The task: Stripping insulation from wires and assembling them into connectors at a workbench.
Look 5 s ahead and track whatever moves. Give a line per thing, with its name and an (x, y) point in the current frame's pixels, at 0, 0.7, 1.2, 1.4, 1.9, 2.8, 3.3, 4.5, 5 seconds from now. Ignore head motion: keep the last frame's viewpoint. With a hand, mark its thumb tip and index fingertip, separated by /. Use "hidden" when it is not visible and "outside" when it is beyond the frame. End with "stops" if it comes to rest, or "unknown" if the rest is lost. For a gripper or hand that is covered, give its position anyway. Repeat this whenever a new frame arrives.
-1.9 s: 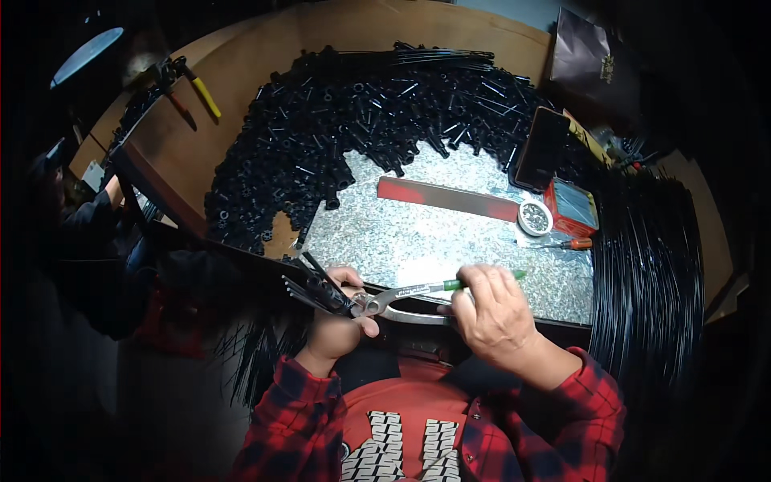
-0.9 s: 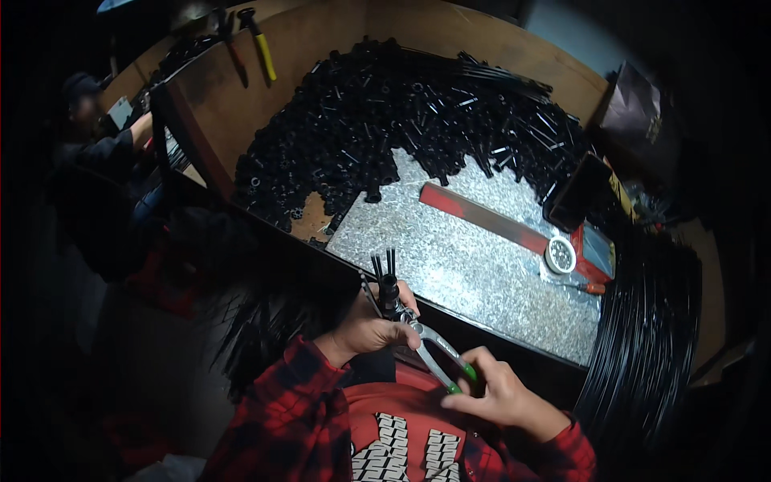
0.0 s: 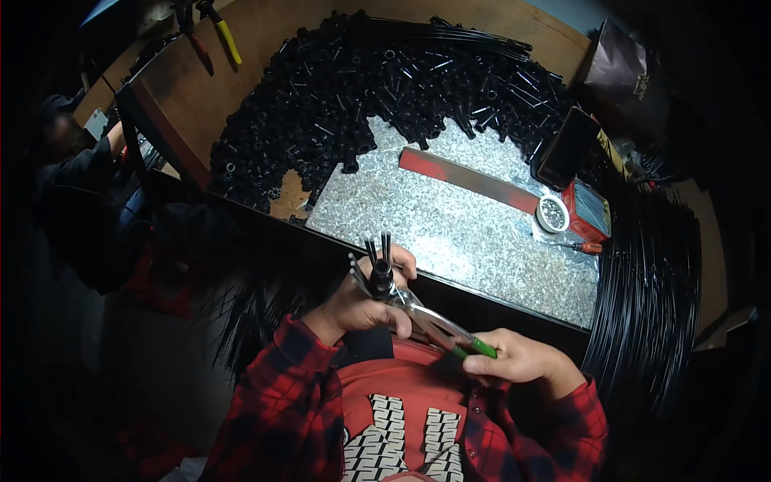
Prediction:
green-handled metal pincers: (441, 330) (449, 319) (455, 323) (443, 321) (482, 286) (469, 297) (451, 328) (438, 342) (451, 321)
bundle of long black ribs joined on a plastic runner: (378, 281) (368, 276) (388, 284) (376, 276) (347, 265) (366, 268) (364, 290) (371, 285) (386, 291)
left hand: (401, 342)/(404, 274) (400, 331)/(390, 267) (428, 336)/(403, 284) (416, 327)/(392, 278) (362, 301)/(371, 284) (399, 314)/(383, 276) (383, 338)/(387, 287) (402, 337)/(413, 290) (417, 341)/(420, 295)
right hand: (465, 365)/(449, 355) (480, 338)/(492, 322) (493, 334)/(504, 327) (464, 342)/(480, 327) (492, 320)/(520, 317) (519, 295)/(528, 304) (481, 354)/(501, 338) (471, 379)/(465, 367) (478, 345)/(465, 308)

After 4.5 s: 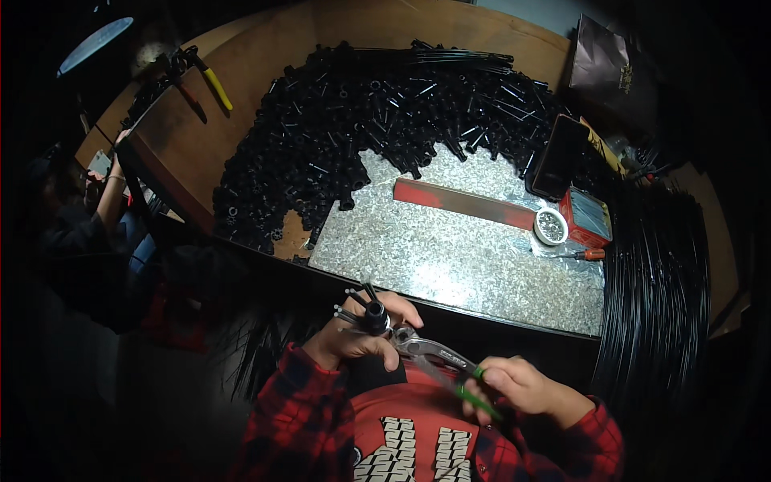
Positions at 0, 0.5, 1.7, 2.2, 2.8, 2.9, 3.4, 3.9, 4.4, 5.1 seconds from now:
green-handled metal pincers: (443, 365) (454, 344) (526, 204) (525, 199) (513, 308) (499, 325) (496, 350) (492, 347) (485, 356) (436, 334)
bundle of long black ribs joined on a plastic runner: (371, 318) (387, 321) (366, 343) (368, 340) (401, 332) (405, 335) (417, 331) (418, 328) (415, 328) (339, 315)
left hand: (404, 365)/(413, 320) (421, 367)/(421, 323) (403, 385)/(408, 321) (403, 375)/(404, 317) (442, 365)/(431, 327) (442, 370)/(433, 331) (451, 368)/(438, 308) (451, 361)/(437, 304) (448, 362)/(433, 304) (375, 353)/(387, 291)
right hand: (478, 399)/(472, 387) (484, 365)/(467, 330) (552, 224)/(553, 222) (546, 222)/(547, 219) (450, 327)/(453, 325) (437, 339)/(440, 336) (440, 344)/(435, 340) (440, 342)/(435, 336) (433, 345)/(433, 334) (448, 359)/(441, 316)

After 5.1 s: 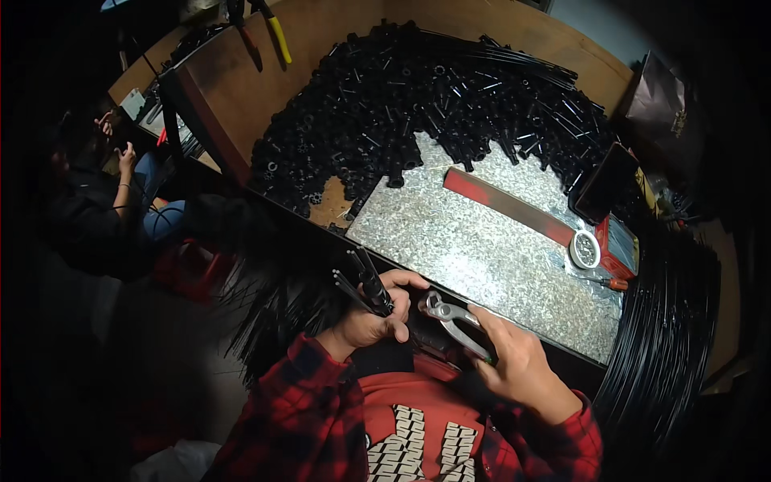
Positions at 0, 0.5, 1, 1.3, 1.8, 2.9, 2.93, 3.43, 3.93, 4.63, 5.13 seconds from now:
green-handled metal pincers: (465, 330) (457, 341) (465, 341) (462, 342) (460, 348) (530, 287) stops
bundle of long black ribs joined on a plastic runner: (371, 293) (394, 304) (409, 308) (406, 306) (387, 308) (323, 261) (323, 260) (505, 337) (460, 332) (515, 328) (508, 337)
left hand: (403, 339)/(423, 277) (428, 352)/(440, 309) (442, 358)/(447, 309) (442, 357)/(446, 308) (423, 357)/(435, 309) (251, 227)/(324, 214) (254, 225)/(325, 214) (415, 301)/(467, 344) (510, 311)/(506, 227) (531, 300)/(526, 287) (556, 304)/(564, 287)
right hand: (470, 357)/(475, 313) (482, 355)/(473, 312) (492, 352)/(483, 311) (491, 359)/(478, 315) (494, 364)/(476, 326) (474, 354)/(482, 321) (461, 369)/(465, 337) (560, 363)/(555, 343) (433, 358)/(449, 357) (499, 319)/(526, 319) (522, 313)/(542, 313)

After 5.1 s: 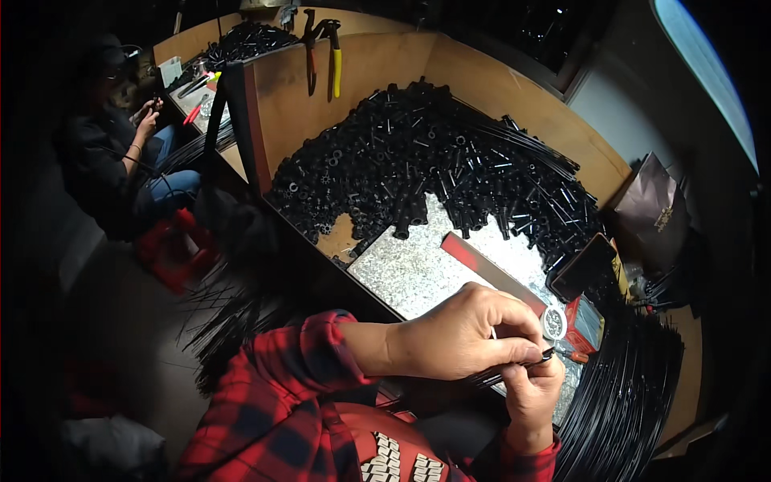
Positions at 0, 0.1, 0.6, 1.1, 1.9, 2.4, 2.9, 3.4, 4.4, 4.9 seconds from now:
bundle of long black ribs joined on a plastic runner: (484, 378) (479, 372) (489, 365) (496, 350) (482, 344) (484, 345) (486, 347) (489, 348) (477, 323) (460, 321)
small round black plastic cap: hidden hidden hidden (430, 243) (508, 280) (514, 286) (513, 291) (512, 302) (483, 291) (462, 308)
left hand: (528, 354)/(536, 343) (516, 333)/(529, 310) (329, 229)/(329, 225) (426, 237)/(436, 232) (496, 280)/(515, 264) (501, 296)/(523, 277) (502, 298)/(520, 284) (499, 308)/(516, 300) (484, 314)/(495, 270) (466, 329)/(483, 311)
right hand: (497, 363)/(513, 365) (500, 354)/(513, 354) (526, 338)/(528, 332) (510, 330)/(509, 319) (498, 316)/(494, 302) (496, 319)/(494, 303) (490, 319)/(486, 313) (495, 321)/(479, 326) (467, 324)/(480, 324) (443, 331)/(459, 334)

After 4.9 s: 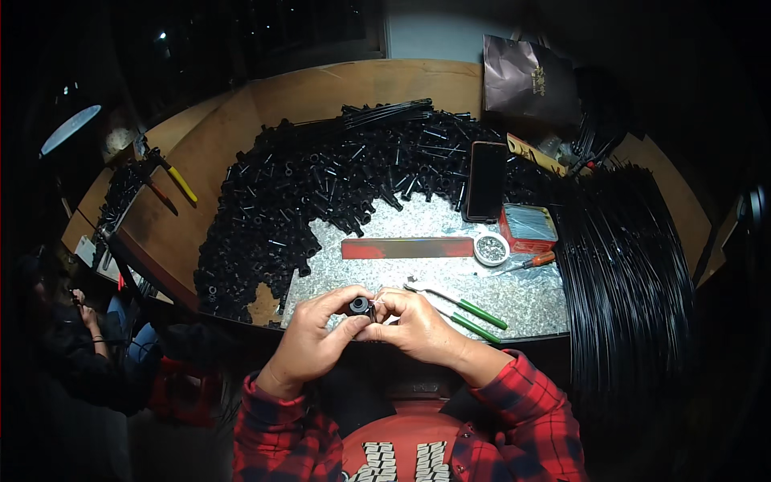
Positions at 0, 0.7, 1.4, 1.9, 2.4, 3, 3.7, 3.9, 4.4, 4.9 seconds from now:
green-handled metal pincers: (455, 308) (455, 308) (397, 296) (330, 323) (338, 340) (378, 386) (387, 394) (357, 370) (366, 369) (372, 372)
bundle of long black ribs joined on a plastic runner: (365, 317) (340, 332) (339, 341) (345, 350) (354, 355) (354, 372) (359, 373) (352, 368) (365, 367) (366, 367)
small round black plastic cap: (359, 306) (339, 327) (337, 337) (342, 345) (350, 351) (351, 368) (356, 370) (349, 365) (362, 364) (362, 364)
left hand: (367, 323)/(372, 299) (354, 319)/(337, 313) (354, 327)/(344, 331) (374, 343)/(349, 331) (391, 356)/(361, 327) (376, 400)/(376, 363) (380, 411)/(384, 375) (379, 401)/(381, 360) (396, 397)/(390, 355) (396, 392)/(387, 347)
right hand: (362, 333)/(380, 325) (424, 332)/(436, 320) (473, 302)/(476, 304) (449, 309)/(450, 286) (445, 326)/(440, 309) (439, 416)/(435, 399) (447, 432)/(444, 411) (444, 386)/(445, 366) (463, 376)/(436, 346) (446, 385)/(439, 374)

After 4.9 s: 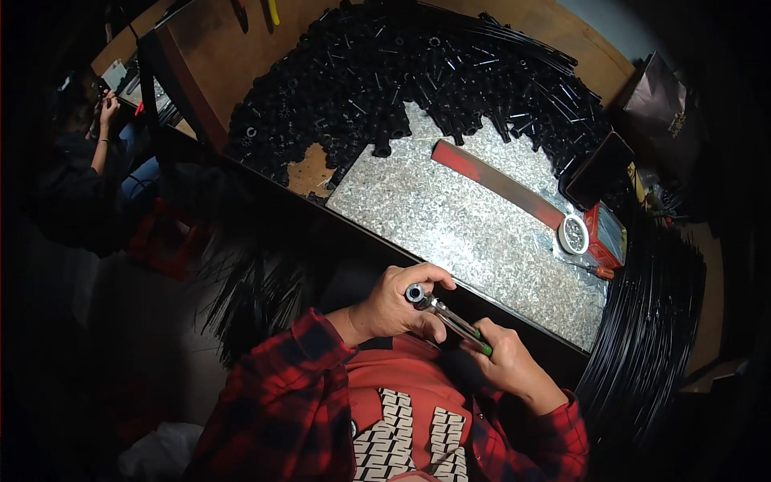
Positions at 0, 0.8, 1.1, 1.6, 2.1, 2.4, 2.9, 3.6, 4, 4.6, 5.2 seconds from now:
green-handled metal pincers: (459, 325) (571, 214) (566, 210) (560, 257) (618, 221) (615, 206) (598, 217) (492, 314) (494, 321) (491, 322) (477, 340)
bundle of long black ribs joined on a plastic runner: (417, 299) (440, 342) (443, 344) (440, 321) (411, 321) (429, 323) (434, 318) (432, 324) (434, 326) (433, 329) (428, 332)
small round black plastic cap: (414, 293) (441, 339) (446, 341) (441, 318) (411, 317) (430, 321) (436, 315) (433, 318) (435, 320) (433, 323) (428, 327)
left hand: (443, 345)/(448, 285) (460, 386)/(476, 310) (463, 391)/(474, 312) (471, 359)/(459, 278) (446, 361)/(438, 279) (458, 363)/(454, 286) (464, 355)/(454, 275) (457, 359)/(453, 276) stops
right hand: (475, 348)/(473, 334) (585, 238)/(589, 237) (583, 233)/(586, 228) (522, 273)/(519, 282) (588, 236)/(583, 242) (603, 229)/(602, 229) (572, 241)/(570, 249) (447, 321)/(448, 314) (447, 323)/(448, 319) (443, 327)/(444, 323) (429, 338)/(442, 322)

